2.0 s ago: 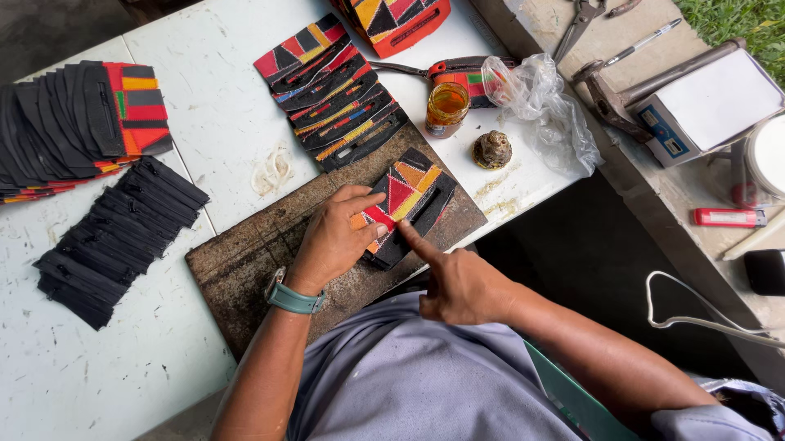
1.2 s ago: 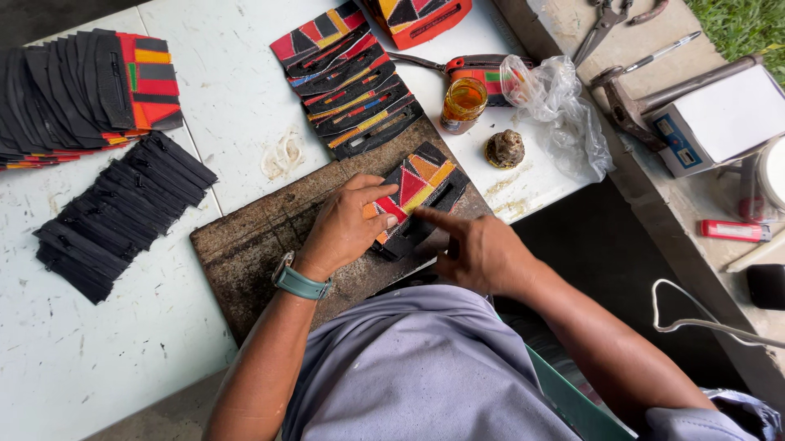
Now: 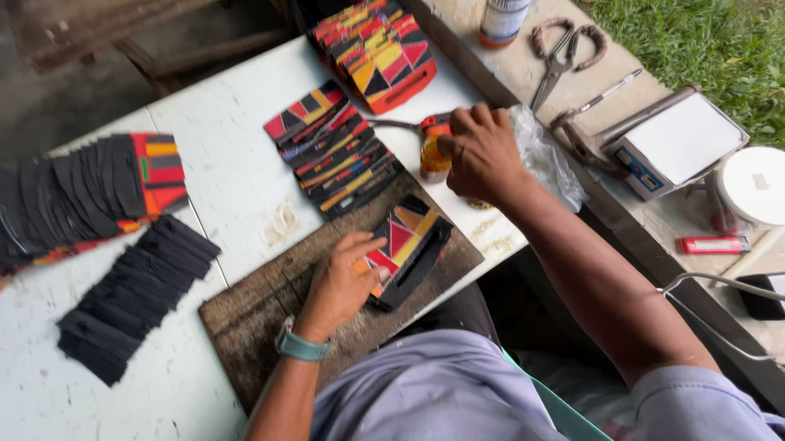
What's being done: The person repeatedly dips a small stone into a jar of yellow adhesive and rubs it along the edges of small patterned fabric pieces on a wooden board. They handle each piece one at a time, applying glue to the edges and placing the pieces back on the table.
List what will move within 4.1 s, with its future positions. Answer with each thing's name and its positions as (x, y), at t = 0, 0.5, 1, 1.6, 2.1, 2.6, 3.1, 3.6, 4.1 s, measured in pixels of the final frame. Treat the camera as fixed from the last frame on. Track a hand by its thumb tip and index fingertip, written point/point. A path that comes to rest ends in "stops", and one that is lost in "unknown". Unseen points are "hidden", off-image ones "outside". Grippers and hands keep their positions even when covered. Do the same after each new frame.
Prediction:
right hand: (461, 167)/(447, 153) (448, 203)/(436, 156) (451, 317)/(432, 235) (441, 332)/(420, 257) (431, 319)/(393, 274) (425, 285)/(407, 266) (447, 174)/(438, 163) (460, 286)/(434, 210) (449, 328)/(424, 254)

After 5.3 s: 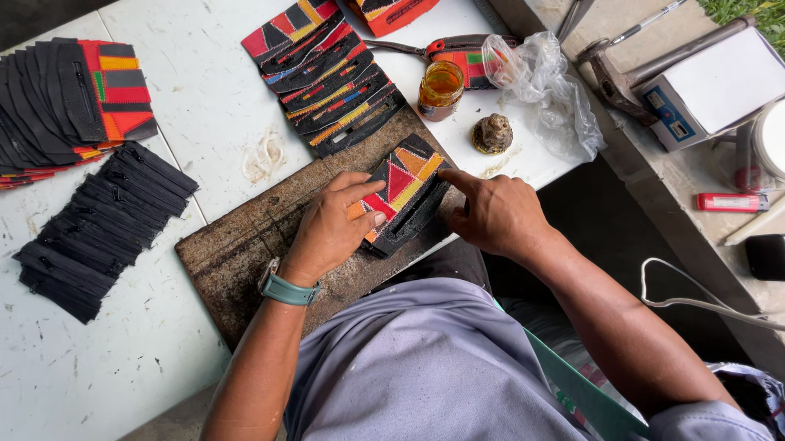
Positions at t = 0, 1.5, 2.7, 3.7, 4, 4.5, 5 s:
patchwork fabric piece with red triangle and orange corner: (401, 191) (403, 190) outside (291, 20) (277, 2) stops
left hand: (383, 218)/(378, 184) (382, 220)/(377, 182) (229, 8)/outside (289, 59)/(270, 31) (376, 201)/(351, 164) (375, 197)/(351, 187) (371, 193)/(371, 168)
right hand: (455, 216)/(442, 170) (465, 206)/(447, 175) (473, 170)/(465, 145) (449, 128)/(445, 88) (464, 130)/(459, 87) (479, 171)/(474, 116) (476, 224)/(467, 136)

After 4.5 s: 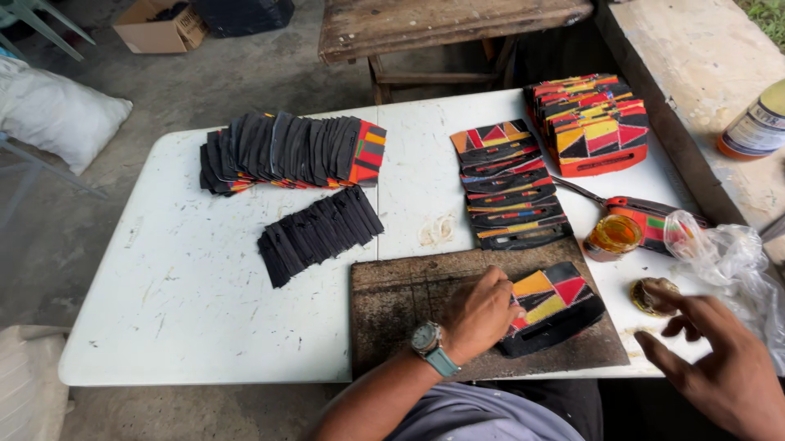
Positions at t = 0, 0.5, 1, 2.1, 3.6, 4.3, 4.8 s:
patchwork fabric piece with yellow patches and red triangle: (548, 305) (557, 308) (567, 314) (563, 314) (565, 310) (571, 310) (576, 309)
left hand: (524, 316)/(506, 297) (526, 312)/(534, 291) (527, 323)/(543, 294) (524, 321)/(540, 295) (523, 315)/(544, 291) (532, 319)/(545, 293) (534, 326)/(550, 295)
right hand: (643, 342)/(655, 290) (626, 393)/(642, 305) (602, 394)/(602, 309) (554, 391)/(540, 334) (620, 379)/(614, 318) (632, 268)/(638, 234) (650, 281)/(655, 245)

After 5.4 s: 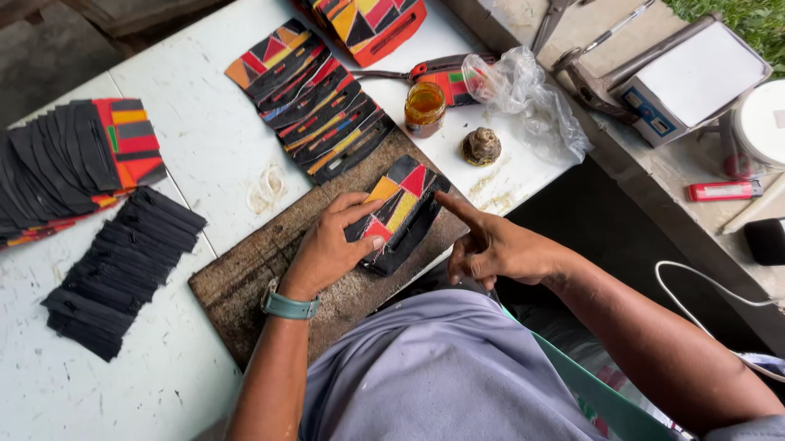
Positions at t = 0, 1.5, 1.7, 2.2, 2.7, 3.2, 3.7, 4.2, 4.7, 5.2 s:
patchwork fabric piece with yellow patches and red triangle: (395, 211) (394, 208) (394, 208) (395, 213) (397, 212) (393, 212) (391, 214) (383, 205) (267, 49) (273, 35)
left hand: (379, 244)/(379, 202) (375, 241)/(376, 207) (376, 242)/(376, 207) (374, 244)/(377, 206) (374, 242)/(378, 206) (374, 243)/(378, 209) (369, 243)/(376, 207) (356, 222)/(343, 192) (235, 55)/(223, 47) (248, 43)/(240, 37)
right hand: (460, 274)/(438, 194) (421, 280)/(387, 250) (423, 272)/(394, 242) (455, 226)/(434, 196) (433, 241)/(410, 207) (412, 271)/(384, 254) (461, 215)/(431, 193) (461, 221)/(436, 198) (472, 190)/(459, 156) (474, 151)/(469, 107)

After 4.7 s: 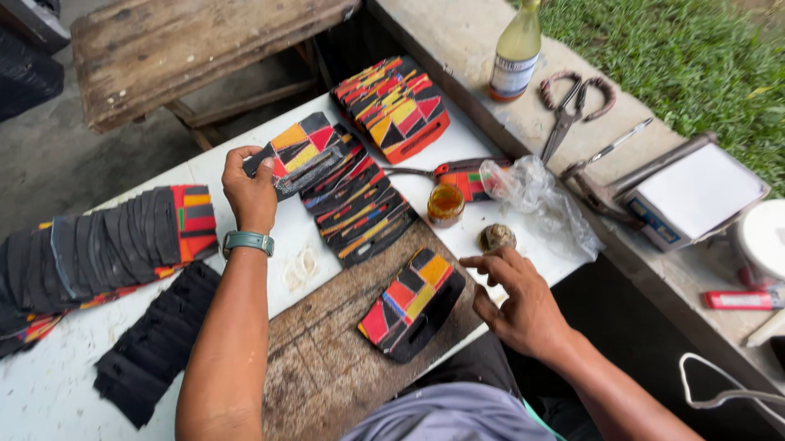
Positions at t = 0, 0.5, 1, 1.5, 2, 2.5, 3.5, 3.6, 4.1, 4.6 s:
patchwork fabric piece with yellow patches and red triangle: (298, 154) (304, 137) stops
patchwork fabric piece with blue stripe: (410, 303) (410, 303) (410, 303) (413, 304) (409, 291) (402, 296) (411, 286) stops
left hand: (270, 160)/(261, 153) (282, 144)/(276, 139) (307, 144)/(284, 124) (396, 313)/(376, 279) (394, 311)/(377, 294) (383, 325)/(376, 299) (405, 320)/(402, 317) (400, 320)/(394, 319) (391, 333)/(394, 323) (386, 334)/(389, 318)
right hand: (479, 293)/(466, 261) (480, 253)/(475, 215) (456, 230)/(453, 197) (471, 239)/(459, 204) (477, 316)/(464, 244) (452, 371)/(435, 288) (446, 334)/(445, 260) (447, 333)/(445, 260) (451, 372)/(429, 291) (435, 393)/(406, 323)

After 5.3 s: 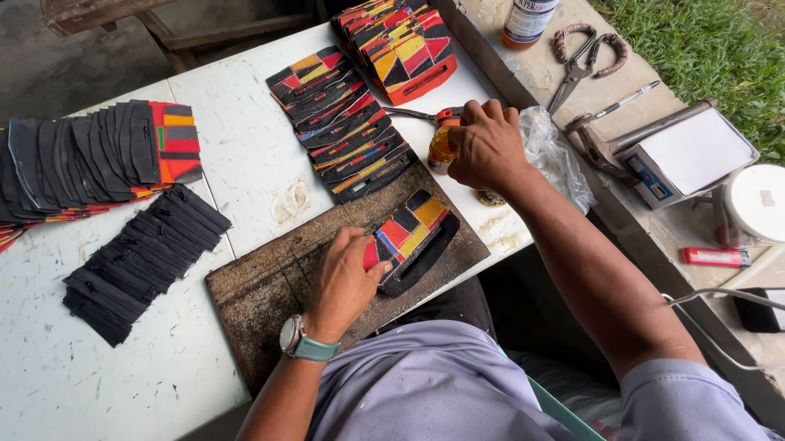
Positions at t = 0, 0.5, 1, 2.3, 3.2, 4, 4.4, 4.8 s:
left hand: (390, 265)/(368, 234) (389, 265)/(389, 232) stops
right hand: (460, 167)/(454, 151) (490, 235)/(459, 205) (483, 263)/(462, 223) (480, 191)/(465, 158) (444, 325)/(411, 253) (472, 267)/(449, 219) (471, 268)/(450, 236) (473, 163)/(464, 141)

